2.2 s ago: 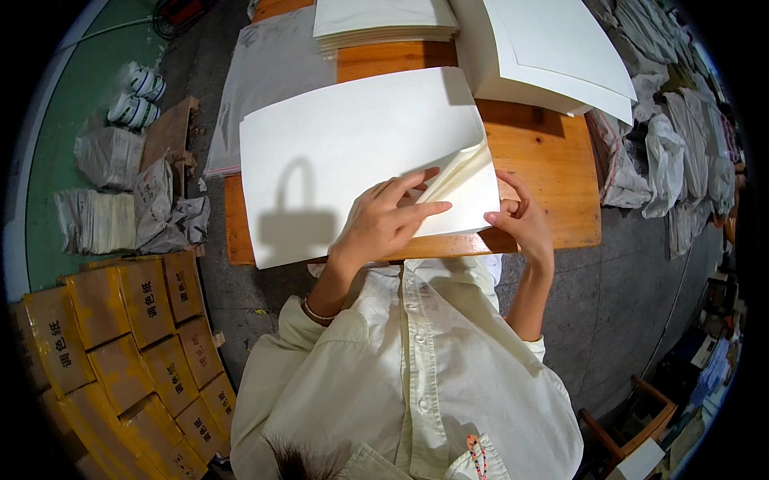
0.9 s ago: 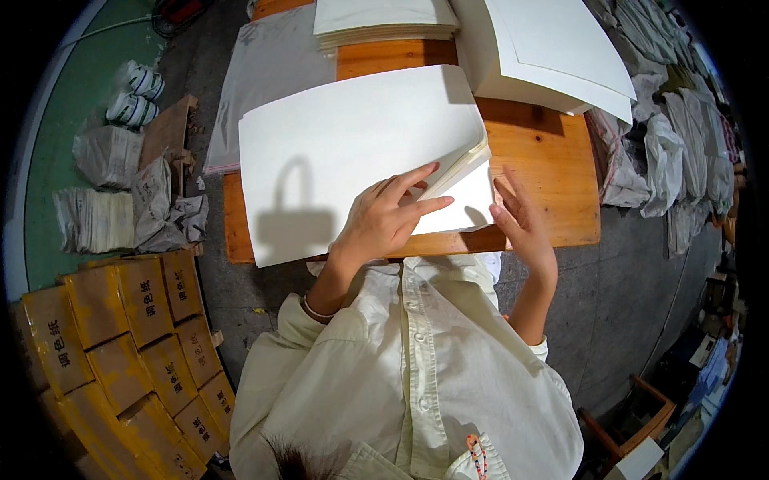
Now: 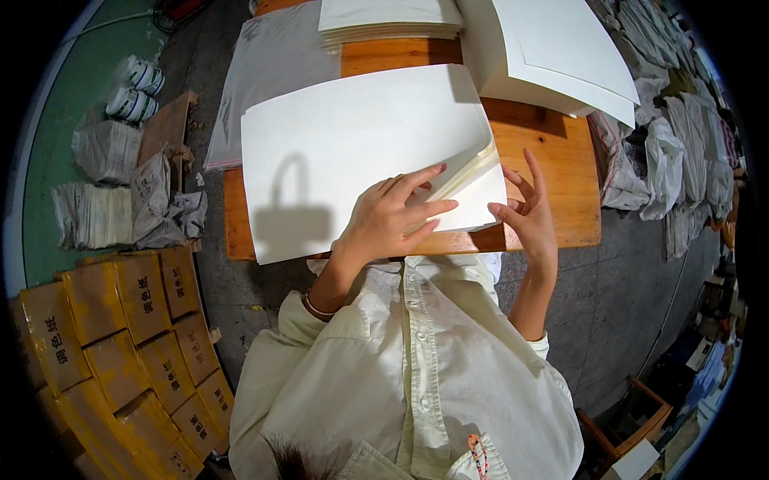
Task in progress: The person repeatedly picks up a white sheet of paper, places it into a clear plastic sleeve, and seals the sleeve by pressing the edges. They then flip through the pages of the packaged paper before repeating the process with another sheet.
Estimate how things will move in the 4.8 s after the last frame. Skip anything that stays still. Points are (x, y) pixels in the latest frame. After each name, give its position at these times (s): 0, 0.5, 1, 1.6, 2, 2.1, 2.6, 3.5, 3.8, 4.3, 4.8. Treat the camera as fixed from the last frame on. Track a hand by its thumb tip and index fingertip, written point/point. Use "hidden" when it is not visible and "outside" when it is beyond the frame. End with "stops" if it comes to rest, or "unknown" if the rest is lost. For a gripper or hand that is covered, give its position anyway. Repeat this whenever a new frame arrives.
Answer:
bunch of white paper sheets: (363, 155) (362, 154) (362, 154) (360, 156) (362, 158) (366, 157) (349, 133) (386, 125) (382, 106) (398, 109) (412, 158)
clear plastic sleeve: (275, 62) (275, 62) (275, 62) (275, 62) (275, 62) (275, 62) (275, 62) (275, 62) (275, 62) (275, 62) (255, 76)
left hand: (432, 221)/(453, 204) (432, 224)/(454, 203) (426, 213)/(455, 199) (430, 215)/(451, 197) (438, 223)/(455, 188) (439, 230)/(455, 191) (223, 169)/(210, 150) (265, 197)/(258, 157) (272, 191)/(264, 152) (285, 187)/(276, 157) (240, 117)/(220, 121)
right hand: (491, 204)/(524, 153) (489, 200)/(522, 154) (493, 212)/(509, 169) (503, 190)/(509, 167) (515, 140)/(477, 158) (487, 134)/(465, 147) (508, 141)/(506, 116) (540, 162)/(544, 119) (540, 158)/(539, 117) (528, 146)/(531, 120) (522, 189)/(521, 173)

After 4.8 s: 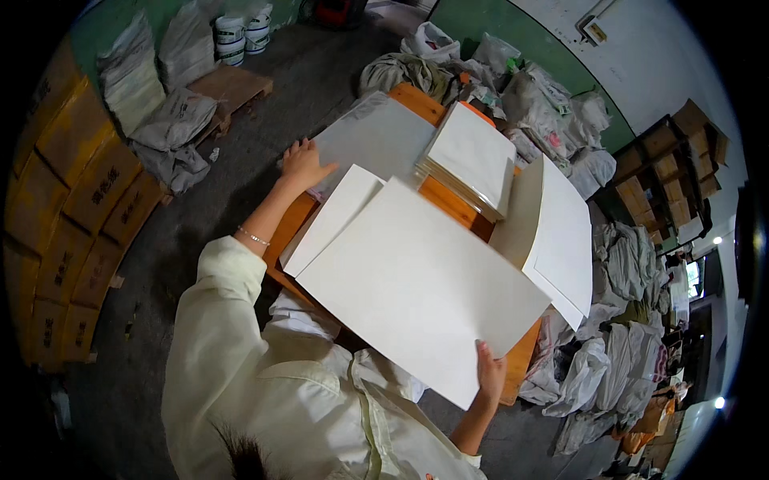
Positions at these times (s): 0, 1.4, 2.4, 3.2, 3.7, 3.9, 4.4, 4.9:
bunch of white paper sheets: (421, 286) (437, 348) (427, 393) (424, 366) (425, 344) (419, 339) (424, 324) (416, 313)
clear plastic sleeve: (364, 142) (376, 182) (386, 248) (390, 250) (385, 241) (386, 239) (390, 237) (373, 229)
left hand: (334, 159)/(316, 144) (339, 165)/(317, 173) (380, 288)/(388, 259) (386, 280)/(389, 275) (352, 280)/(354, 272) (346, 283)/(348, 274) (352, 286)/(358, 277) (337, 261)/(353, 253)
right hand: (483, 344)/(486, 334) (489, 402)/(488, 391) (486, 438)/(478, 428) (486, 421)/(478, 417) (468, 413)/(462, 408) (463, 412)/(459, 404) (455, 389)/(451, 381) (452, 392)/(440, 386)

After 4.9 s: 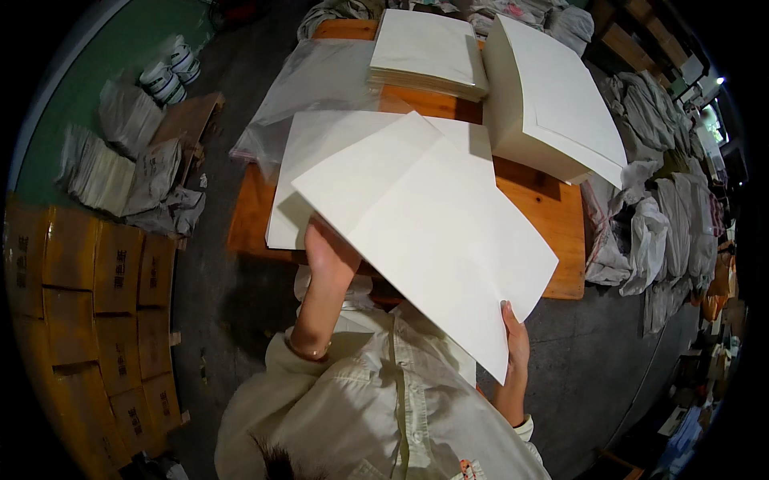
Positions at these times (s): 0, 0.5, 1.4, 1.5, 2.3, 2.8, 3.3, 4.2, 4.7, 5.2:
bunch of white paper sheets: (427, 228) (433, 252) (411, 250) (412, 250) (427, 226) (403, 207) (389, 198) (377, 187) stops
clear plastic sleeve: (342, 162) (372, 190) (373, 210) (374, 212) (412, 218) (403, 207) (389, 198) (381, 193) stops
left hand: (316, 210)/(332, 195) (406, 243)/(437, 235) (406, 257)/(442, 253) (410, 258)/(447, 255) (406, 264)/(449, 263) (446, 265)/(490, 262) (447, 312)/(466, 297) (388, 318)/(401, 318) (381, 311)/(394, 310) (377, 310)/(387, 313)
right hand: (506, 302)/(494, 300) (516, 321)/(506, 307) (511, 335)/(511, 312) (511, 333)/(514, 309) (526, 298)/(529, 273) (497, 269)/(498, 249) (493, 248)/(493, 238) (404, 317)/(403, 302) (393, 318)/(396, 308) (393, 319)/(398, 311)

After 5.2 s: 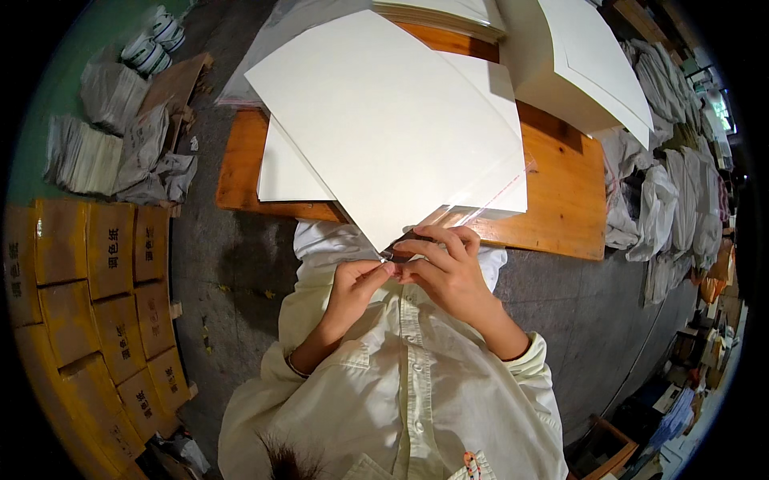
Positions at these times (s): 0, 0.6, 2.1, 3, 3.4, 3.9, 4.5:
bunch of white paper sheets: (384, 125) (381, 131) (399, 134) outside (424, 125) (417, 120) (417, 117)
clear plastic sleeve: (388, 131) (384, 136) (399, 138) outside (424, 127) (417, 122) (417, 122)
left hand: (389, 267)/(400, 271) (356, 271)/(370, 274) (207, 135)/(219, 112) outside (322, 222)/(323, 216) (315, 217)/(312, 215) (312, 210)/(307, 212)
right hand: (408, 278)/(414, 269) (624, 284)/(621, 280) (576, 161)/(562, 147) (629, 64)/(608, 54) (512, 232)/(508, 229) (513, 228)/(511, 224) (512, 219)/(511, 218)

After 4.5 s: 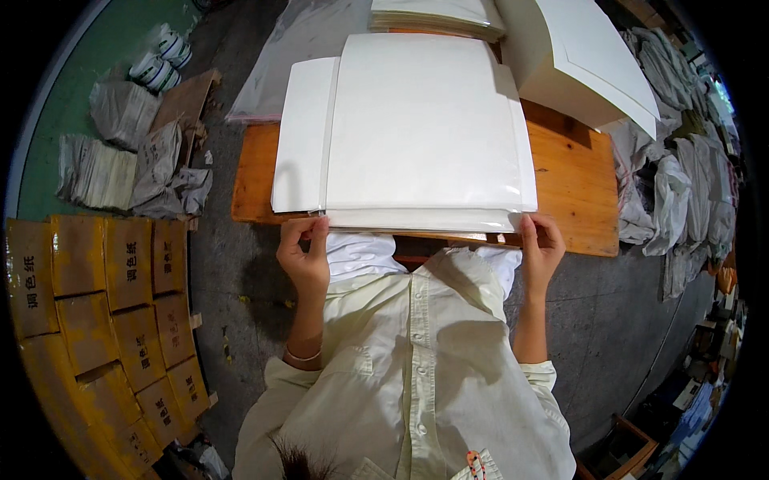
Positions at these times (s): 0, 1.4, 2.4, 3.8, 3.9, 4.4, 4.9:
bunch of white paper sheets: (423, 124) (418, 131) (428, 145) outside outside outside outside
clear plastic sleeve: (423, 128) (418, 131) (428, 145) outside outside outside outside
left hand: (325, 220)/(321, 222) (341, 213)/(355, 192) (346, 238)/(356, 220) (370, 156)/(350, 127) stops
right hand: (524, 220)/(522, 218) (510, 222)/(503, 201) (526, 267)/(553, 240) (461, 13)/(455, 16) (459, 8)/(452, 11) (456, 19)/(457, 20) (461, 20)/(460, 24)

